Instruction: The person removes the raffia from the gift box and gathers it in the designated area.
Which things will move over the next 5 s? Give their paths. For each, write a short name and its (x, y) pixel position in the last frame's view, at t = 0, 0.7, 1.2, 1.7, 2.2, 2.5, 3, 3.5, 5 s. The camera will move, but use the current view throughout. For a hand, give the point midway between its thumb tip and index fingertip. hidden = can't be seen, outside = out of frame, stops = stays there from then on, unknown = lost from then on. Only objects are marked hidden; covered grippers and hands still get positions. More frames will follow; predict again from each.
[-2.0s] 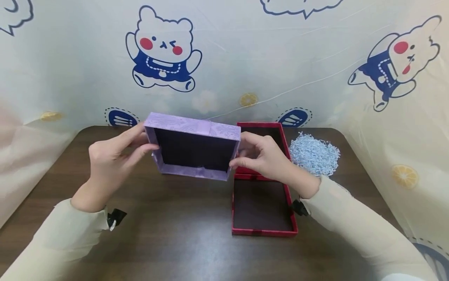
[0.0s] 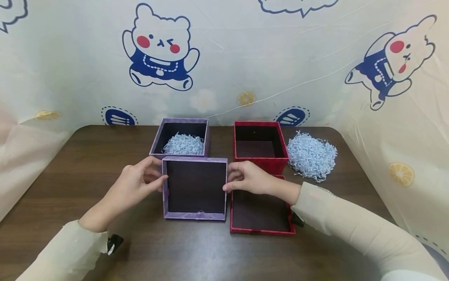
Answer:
purple box lid: (195, 188) (194, 193) (193, 195) (189, 196) stops
left hand: (158, 175) (159, 177) (160, 176) (158, 177) (158, 179) (150, 171) (150, 136) (179, 131) (191, 144)
right hand: (217, 185) (213, 174) (213, 174) (215, 174) (216, 165) (214, 149) (204, 139) (198, 139) (196, 142)

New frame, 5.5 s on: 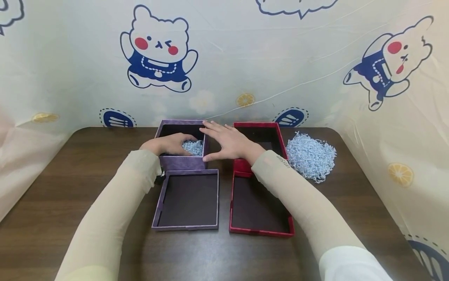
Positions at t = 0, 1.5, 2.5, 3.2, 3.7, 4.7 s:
bunch of light blue raffia: (188, 148) (187, 147) (183, 144) (178, 143) (173, 139) (148, 135)
left hand: (189, 147) (190, 148) (184, 143) (179, 137) (173, 133) (148, 125)

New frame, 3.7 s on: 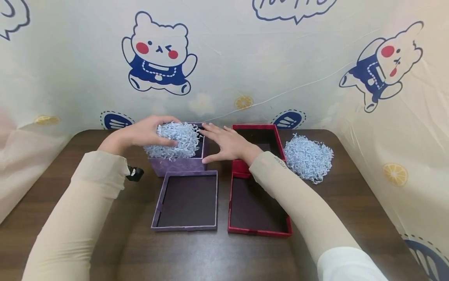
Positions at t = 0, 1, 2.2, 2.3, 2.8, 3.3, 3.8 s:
bunch of light blue raffia: (173, 140) (148, 137) (111, 153) (110, 157) (114, 172) (116, 180) (116, 183)
left hand: (173, 135) (148, 127) (106, 141) (107, 145) (114, 159) (117, 167) (117, 170)

